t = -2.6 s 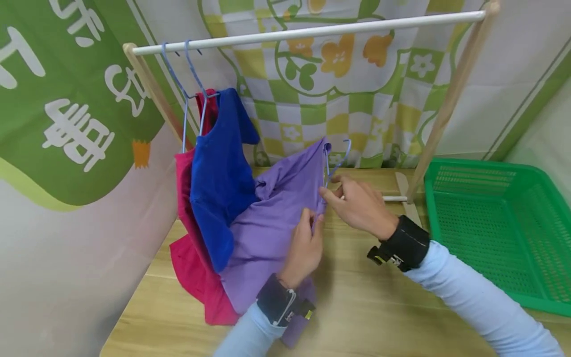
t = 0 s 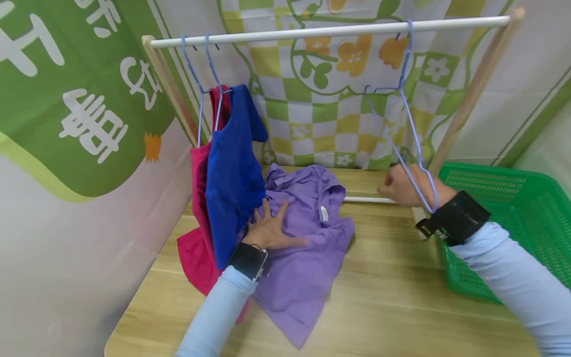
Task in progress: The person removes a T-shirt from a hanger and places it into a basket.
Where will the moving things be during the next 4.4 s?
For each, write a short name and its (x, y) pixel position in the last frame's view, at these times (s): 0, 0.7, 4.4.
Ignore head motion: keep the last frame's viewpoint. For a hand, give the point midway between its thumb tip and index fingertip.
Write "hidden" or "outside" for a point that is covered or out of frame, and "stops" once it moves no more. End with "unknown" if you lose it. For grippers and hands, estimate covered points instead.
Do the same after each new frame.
purple T-shirt: (303, 243) (304, 251) (525, 227)
blue T-shirt: (234, 174) (234, 174) (228, 187)
light blue wire hanger: (219, 107) (219, 107) (174, 105)
left hand: (289, 217) (300, 238) (140, 125)

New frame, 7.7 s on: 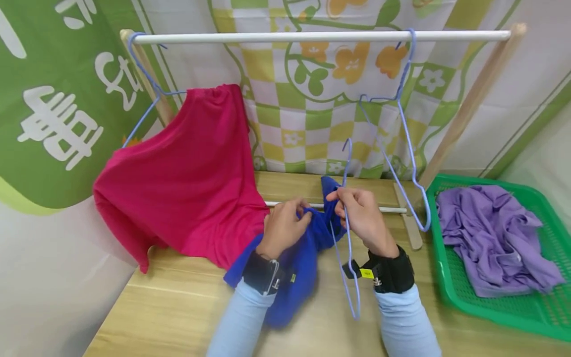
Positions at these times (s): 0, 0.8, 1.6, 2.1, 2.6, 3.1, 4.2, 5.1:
blue T-shirt: (299, 258) (293, 244) (294, 244) (299, 244) (298, 252) (307, 281) (505, 262) (532, 270)
red T-shirt: (187, 183) (187, 183) (187, 183) (187, 183) (187, 183) (187, 183) (187, 183) (204, 187)
light blue wire hanger: (346, 233) (316, 159) (351, 152) (337, 141) stops
left hand: (302, 211) (279, 199) (284, 204) (292, 230) (304, 244) (328, 251) (450, 246) (132, 135)
right hand: (325, 195) (320, 93) (345, 128) (297, 211) (304, 235) (320, 252) (494, 223) (419, 132)

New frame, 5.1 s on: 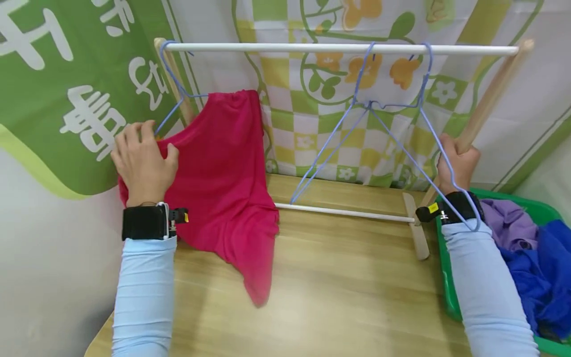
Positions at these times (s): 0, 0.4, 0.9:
red T-shirt: (219, 183) (221, 185) (231, 174)
light blue wire hanger: (185, 109) (187, 110) (222, 98)
left hand: (157, 133) (150, 147) (165, 133)
right hand: (430, 141) (438, 148) (435, 154)

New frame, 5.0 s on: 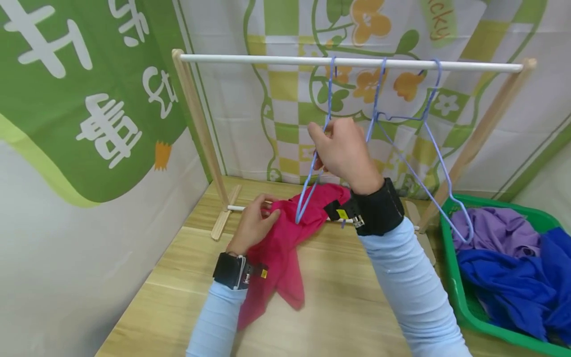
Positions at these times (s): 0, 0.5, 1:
light blue wire hanger: (319, 159) (313, 140) (313, 140)
left hand: (271, 206) (262, 214) (265, 236)
right hand: (305, 136) (281, 249) (285, 224)

